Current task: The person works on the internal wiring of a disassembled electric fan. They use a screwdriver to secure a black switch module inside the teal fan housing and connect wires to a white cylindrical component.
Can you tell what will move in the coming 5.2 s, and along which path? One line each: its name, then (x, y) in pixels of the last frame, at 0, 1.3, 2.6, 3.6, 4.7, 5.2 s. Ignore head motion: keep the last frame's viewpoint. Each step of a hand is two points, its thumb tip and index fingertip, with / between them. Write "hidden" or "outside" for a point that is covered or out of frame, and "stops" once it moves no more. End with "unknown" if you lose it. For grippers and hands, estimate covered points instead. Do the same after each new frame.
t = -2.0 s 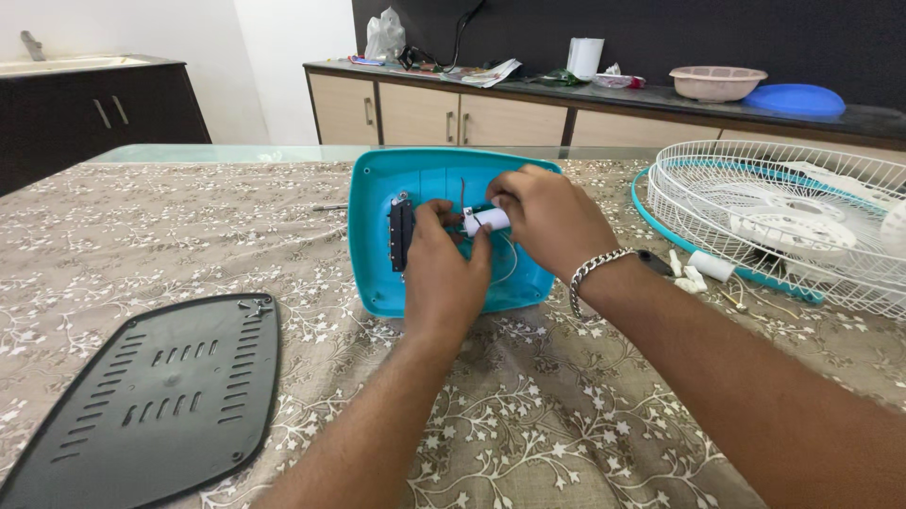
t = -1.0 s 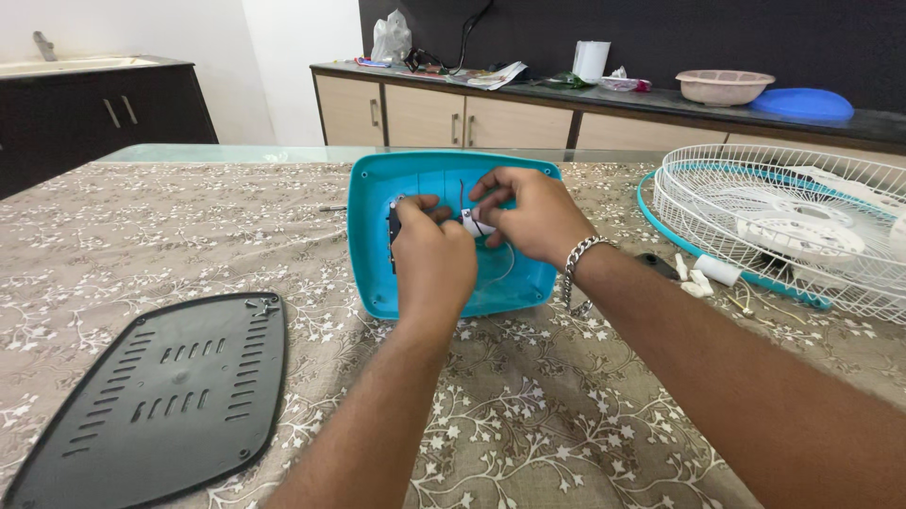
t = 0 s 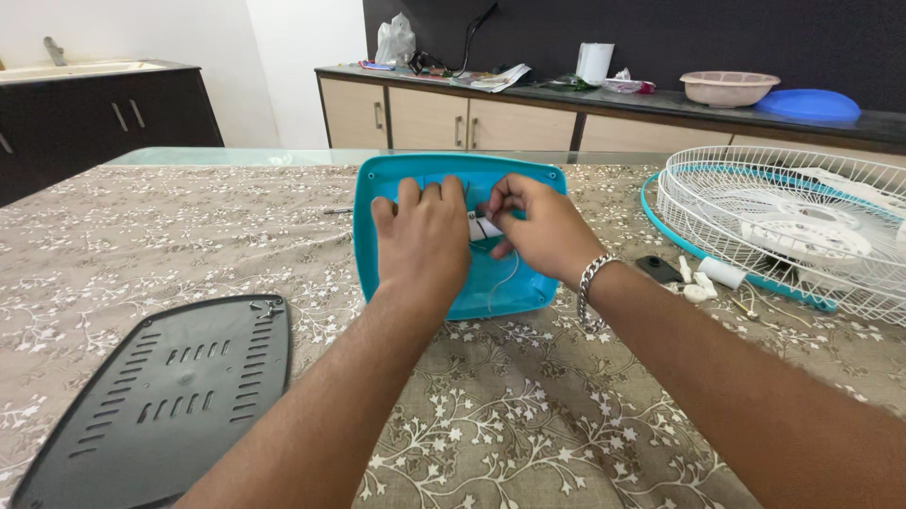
thin white wire: (514, 266) (515, 205) (524, 235) (507, 209) (497, 231) (488, 220)
left hand: (445, 226)/(450, 204) (489, 200)/(494, 186) (461, 203)/(462, 194) (489, 210)/(496, 197) (486, 243)/(493, 226) (480, 223)/(467, 208)
right hand: (494, 214)/(494, 213) (519, 189)/(507, 187) (529, 227)/(528, 233) (513, 216)/(508, 213) (512, 224)/(499, 223) (501, 233)/(496, 226)

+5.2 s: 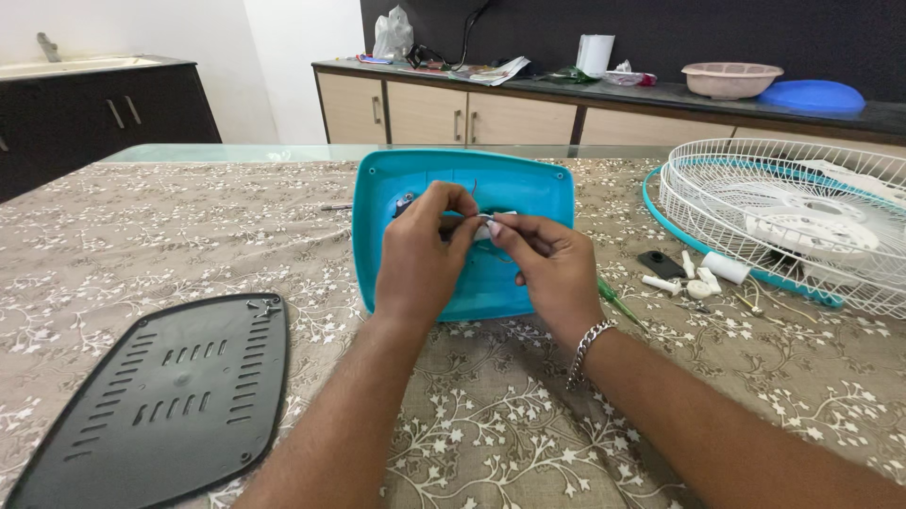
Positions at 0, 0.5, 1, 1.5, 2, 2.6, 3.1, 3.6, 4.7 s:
left hand: (478, 221)/(464, 205) (456, 197)/(415, 173) (439, 199)/(415, 178) (476, 207)/(459, 192) (469, 213)/(458, 193) (463, 210)/(447, 200) (467, 208)/(459, 190) (470, 226)/(460, 189) (470, 228)/(472, 219)
right hand: (499, 231)/(495, 223) (502, 229)/(499, 226) (539, 214)/(529, 215) (527, 208)/(525, 205) (522, 211)/(523, 207) (493, 235)/(499, 234) (504, 218)/(512, 219) (500, 225)/(494, 218) (495, 223)/(490, 229)

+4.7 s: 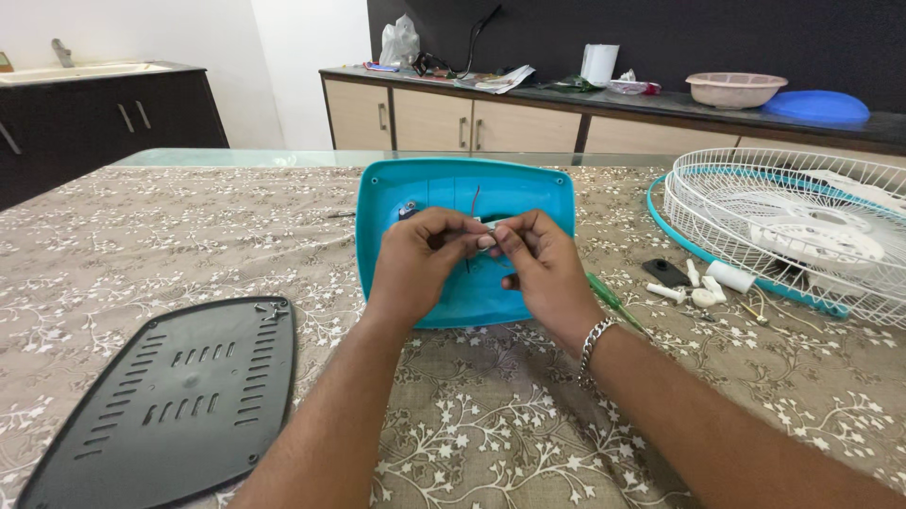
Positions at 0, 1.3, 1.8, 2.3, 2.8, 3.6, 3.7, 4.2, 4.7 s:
left hand: (478, 236)/(480, 227) (481, 233)/(466, 205) (470, 226)/(445, 183) (469, 224)/(460, 183) (464, 226)/(473, 200) (474, 231)/(464, 214) (476, 236)/(463, 209) (470, 241)/(467, 239) (458, 233)/(455, 231)
right hand: (503, 231)/(498, 237) (517, 248)/(506, 241) (514, 248)/(508, 238) (537, 226)/(535, 233) (507, 237)/(512, 240) (492, 253)/(489, 245) (494, 252)/(488, 245) (494, 245)/(494, 239) (499, 239)/(495, 235)

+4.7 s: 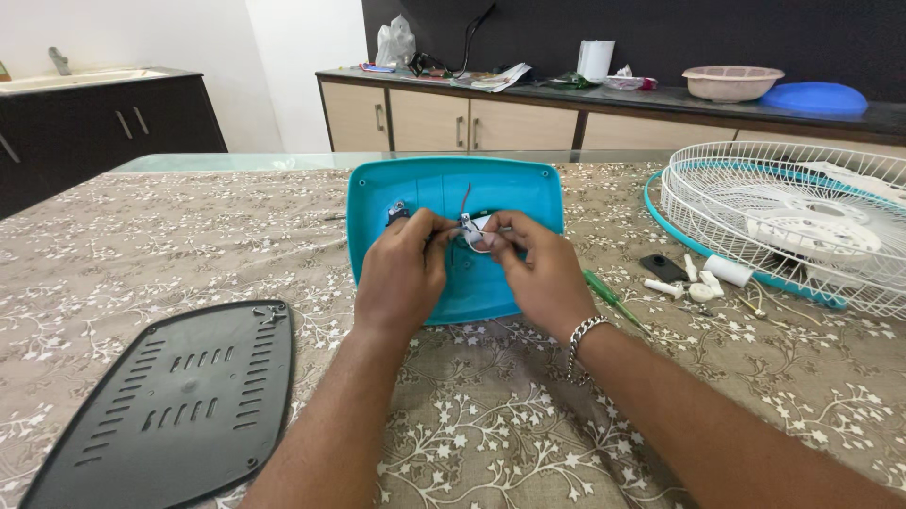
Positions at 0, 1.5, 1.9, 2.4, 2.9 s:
left hand: (449, 231)/(445, 229) (464, 235)/(443, 202) (457, 224)/(442, 201) (471, 235)/(472, 219) (470, 235)/(456, 216)
right hand: (490, 236)/(486, 232) (490, 248)/(498, 234) (464, 264)/(461, 268) (482, 256)/(478, 252) (483, 252)/(486, 258)

